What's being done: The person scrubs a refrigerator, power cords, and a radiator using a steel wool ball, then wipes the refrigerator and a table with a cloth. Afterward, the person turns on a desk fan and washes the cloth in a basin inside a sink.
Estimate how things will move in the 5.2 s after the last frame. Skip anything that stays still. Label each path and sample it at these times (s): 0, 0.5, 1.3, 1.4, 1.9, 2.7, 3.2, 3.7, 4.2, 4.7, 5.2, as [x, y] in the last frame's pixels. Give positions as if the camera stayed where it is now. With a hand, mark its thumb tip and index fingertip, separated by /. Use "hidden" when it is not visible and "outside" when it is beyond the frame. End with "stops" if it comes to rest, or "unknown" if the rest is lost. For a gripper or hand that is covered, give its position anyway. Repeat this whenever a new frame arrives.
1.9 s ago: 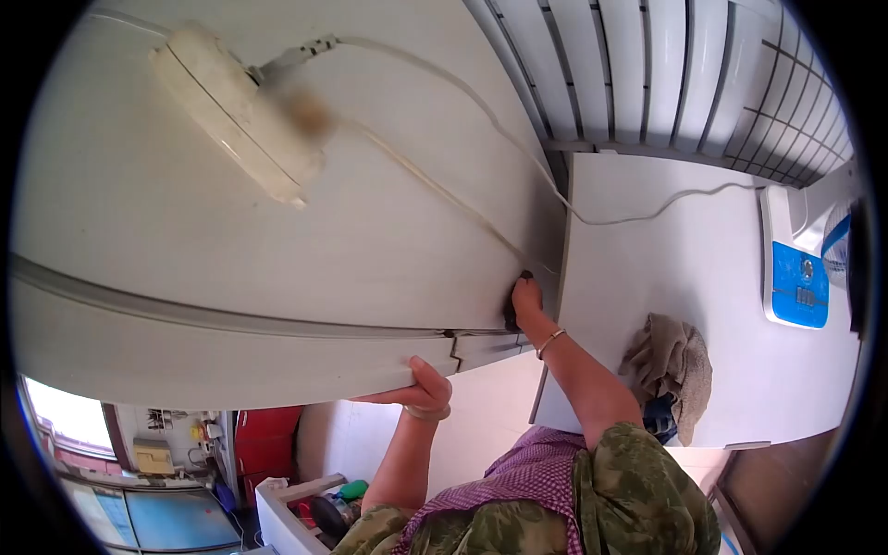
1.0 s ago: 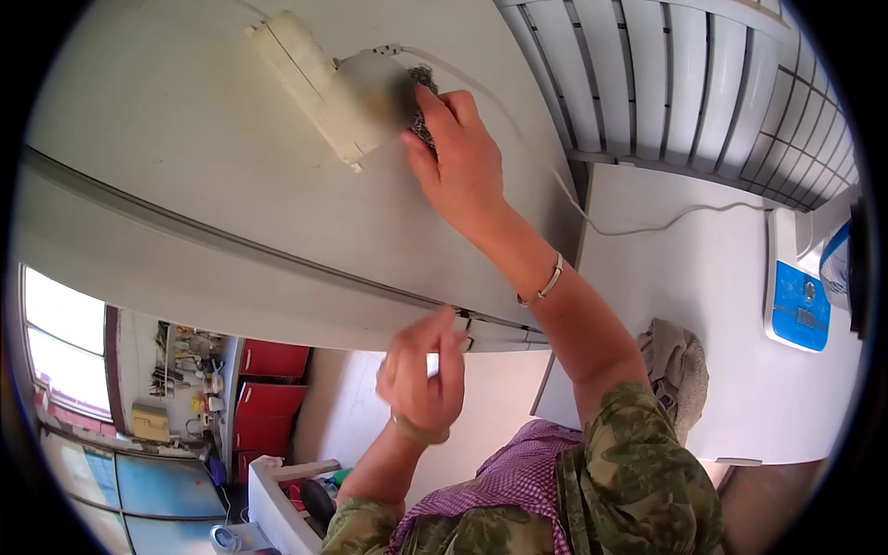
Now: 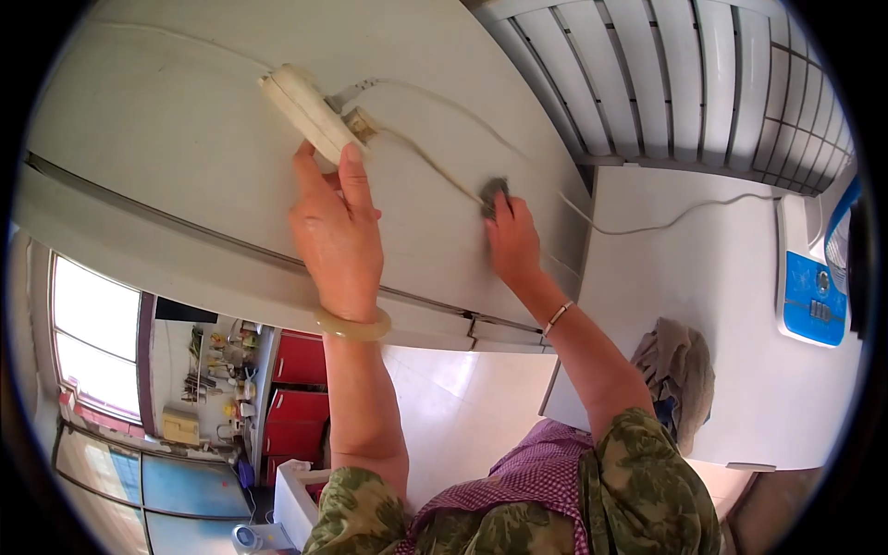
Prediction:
steel wool ball: [493, 196] [394, 111] [474, 167] [523, 213] [454, 148] [535, 218] [559, 272] [508, 192] [542, 272] [511, 184] [452, 199]
cream power strip: [314, 117] [320, 108] [320, 103] [316, 106] [308, 120] [307, 135] stops
cream refrigerator power cord: [437, 168] [439, 154] [443, 130] [474, 154] [433, 145] [465, 168] [460, 166] [468, 168] [462, 161] [451, 157] [397, 272]
left hand: [352, 147]/[332, 149] [353, 149]/[325, 140] [369, 138]/[343, 144] [370, 139]/[346, 141] [365, 154]/[341, 167] [500, 208]/[494, 176] [504, 207]/[498, 178] [501, 203]/[493, 176] [494, 197]/[488, 169] [477, 188]/[467, 158] [359, 218]/[324, 205]
right hand: [490, 221]/[497, 194] [396, 149]/[403, 107] [485, 189]/[479, 169] [525, 222]/[524, 208] [457, 177]/[463, 148] [534, 236]/[537, 224] [569, 252]/[572, 255] [507, 214]/[510, 193] [546, 253]/[551, 250] [508, 205]/[510, 181] [459, 227]/[452, 184]

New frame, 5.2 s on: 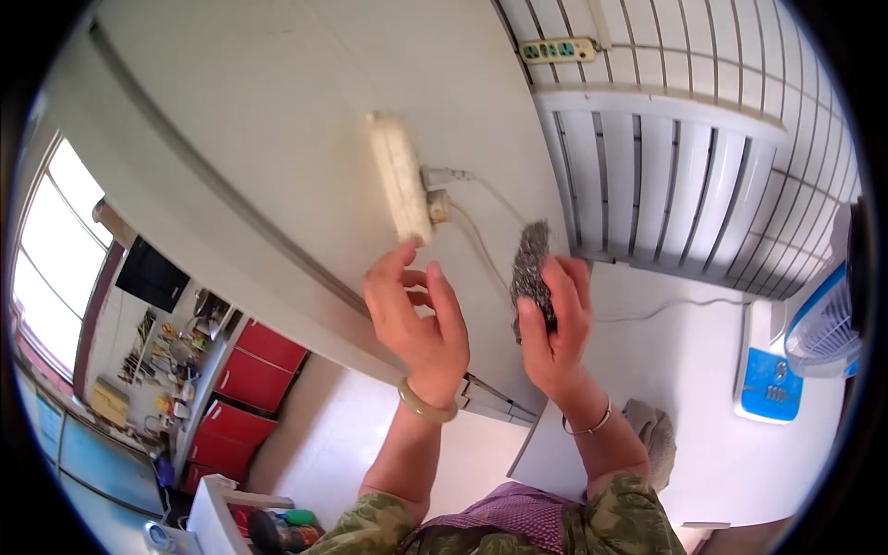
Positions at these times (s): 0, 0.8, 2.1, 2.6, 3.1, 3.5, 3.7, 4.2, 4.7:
steel wool ball: [531, 275] [413, 134] [501, 74] [488, 155] [465, 148] [459, 118] [418, 126] [451, 98] [374, 158]
cream power strip: [400, 180] [416, 168] [429, 154] [428, 166] [410, 166] [413, 168] [396, 172] [416, 165] [422, 188]
left hand: [444, 269]/[416, 247] [431, 227]/[398, 212] [431, 226]/[408, 206] [436, 230]/[420, 202] [408, 204]/[394, 194] [407, 194]/[388, 202] [405, 200]/[392, 210] [403, 187]/[391, 199] [407, 190]/[401, 198]
right hand: [529, 298]/[536, 263] [438, 157]/[431, 139] [477, 65]/[477, 48] [467, 144]/[458, 119] [445, 139]/[437, 110] [462, 131]/[450, 109] [440, 138]/[421, 124] [471, 114]/[454, 102] [415, 161]/[399, 154]

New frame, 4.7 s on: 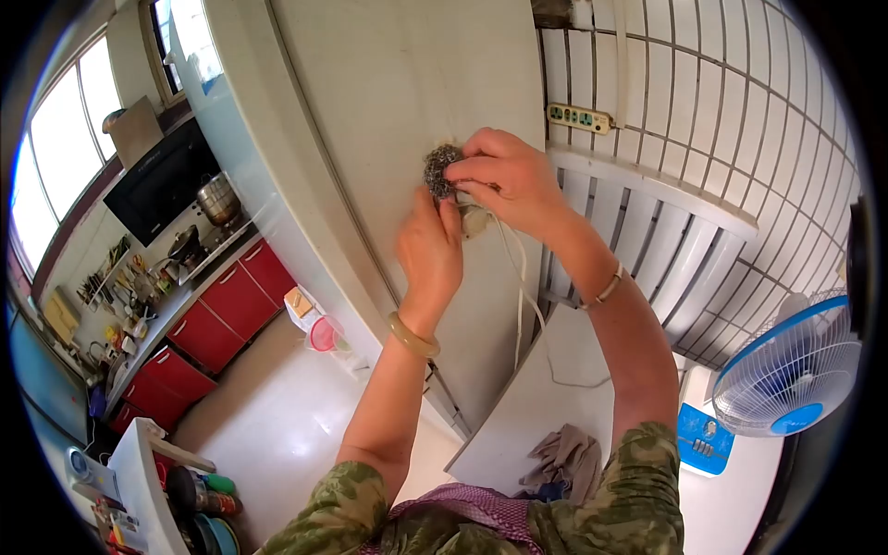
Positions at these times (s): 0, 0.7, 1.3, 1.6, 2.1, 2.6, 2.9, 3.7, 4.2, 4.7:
steel wool ball: [444, 169] [504, 160] [485, 146] [453, 139] [537, 164] [492, 282] [482, 250] [476, 239] stops
cream power strip: [455, 200] [467, 195] [446, 190] [441, 181] [454, 186] [457, 190] [448, 187] stops
right hand: [469, 180]/[462, 173] [497, 165]/[500, 142] [478, 162]/[477, 147] [457, 160]/[455, 150] [529, 147]/[534, 136] [491, 275]/[499, 266] [476, 241]/[485, 233] [483, 213]/[484, 210] [480, 216]/[481, 213] [481, 223]/[485, 220]

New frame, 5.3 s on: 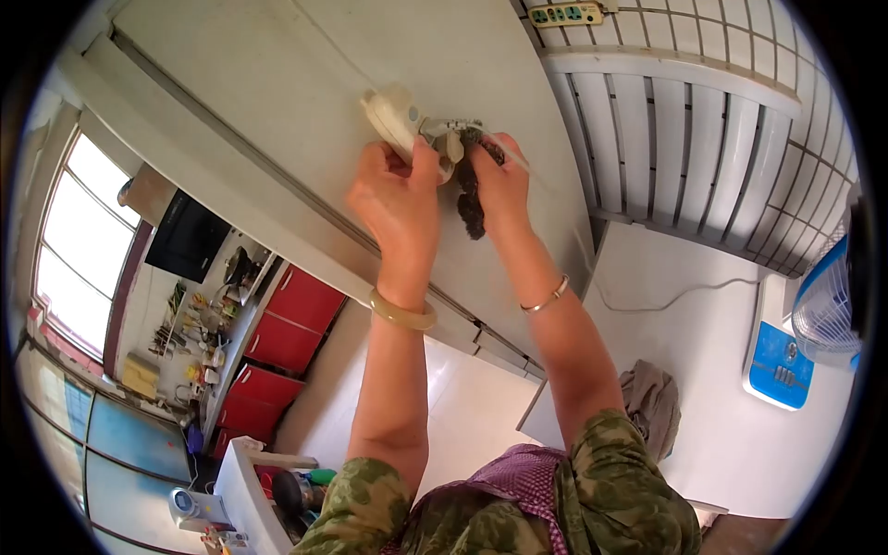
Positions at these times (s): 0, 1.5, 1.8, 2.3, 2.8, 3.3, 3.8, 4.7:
steel wool ball: [473, 175] [490, 206] [473, 175] [463, 232] [474, 153] [522, 282] [534, 212] [555, 231]
grey fan power cord: [591, 275] [591, 275] [591, 275] [591, 275] [591, 275] [591, 275] [550, 274] [552, 234]
left hand: [420, 142]/[414, 160] [418, 139]/[419, 151] [422, 140]/[414, 157] [422, 144]/[414, 149] [430, 142]/[408, 152] [432, 138]/[408, 147] [424, 151]/[401, 153] [527, 254]/[544, 232]
right hand: [471, 144]/[472, 148] [480, 190]/[486, 180] [472, 160]/[478, 154] [462, 249]/[469, 234] [470, 165]/[479, 143] [517, 295]/[527, 283] [519, 218]/[533, 190] [554, 225]/[553, 179]

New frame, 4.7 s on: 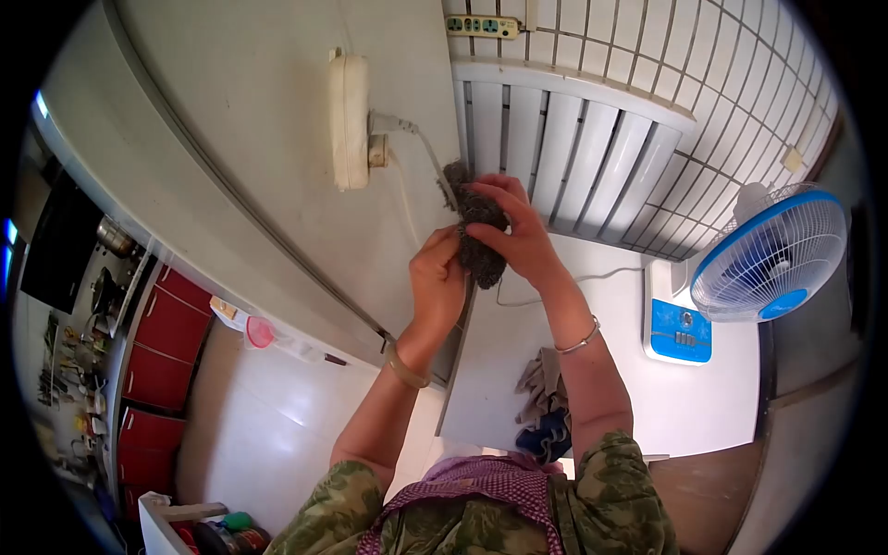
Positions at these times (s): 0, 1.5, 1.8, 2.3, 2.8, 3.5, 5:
steel wool ball: [479, 229] [488, 222] [507, 243] [536, 269] [548, 280] [561, 288] [611, 256]
grey fan power cord: [468, 233] [501, 250] [499, 237] [516, 255] [515, 264] [511, 286] [540, 240]
left hand: [450, 253]/[469, 229] [479, 196]/[471, 203] [479, 199]/[482, 209] [514, 229]/[516, 231] [505, 221]/[518, 243] [543, 275]/[548, 272] [572, 235]/[579, 255]
right hand: [476, 224]/[479, 178] [476, 232]/[472, 207] [500, 253]/[503, 232] [532, 281]/[535, 264] [546, 295]/[548, 280] [558, 302]/[563, 289] [618, 263]/[618, 256]

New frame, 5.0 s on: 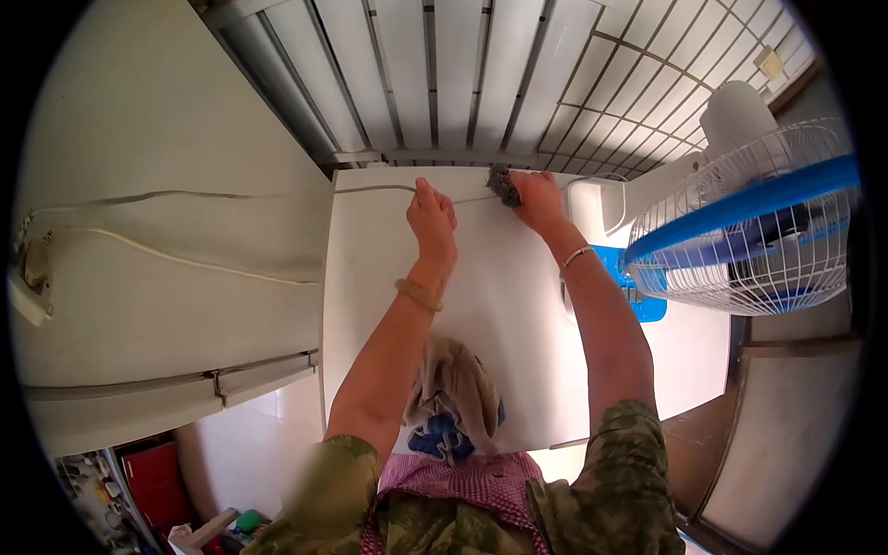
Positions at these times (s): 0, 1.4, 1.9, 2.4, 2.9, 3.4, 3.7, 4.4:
steel wool ball: [505, 187] [457, 190] [425, 212] [186, 242] [116, 252] [186, 283] [242, 269] [298, 312]
grey fan power cord: [388, 187] [340, 180] [326, 277] [326, 277] [270, 253] [255, 241] [249, 224] [295, 271]
left hand: [417, 181]/[435, 208] [363, 165]/[383, 190] [405, 281]/[414, 286] [152, 331]/[132, 293] [82, 284]/[80, 237] [51, 247]/[90, 256] [49, 243]/[85, 263] [192, 264]/[220, 279]
right hand: [518, 194]/[515, 187] [458, 200]/[454, 167] [426, 218]/[419, 188] [186, 279]/[181, 206] [104, 281]/[107, 218] [171, 303]/[184, 261] [236, 280]/[245, 251] [288, 334]/[280, 293]

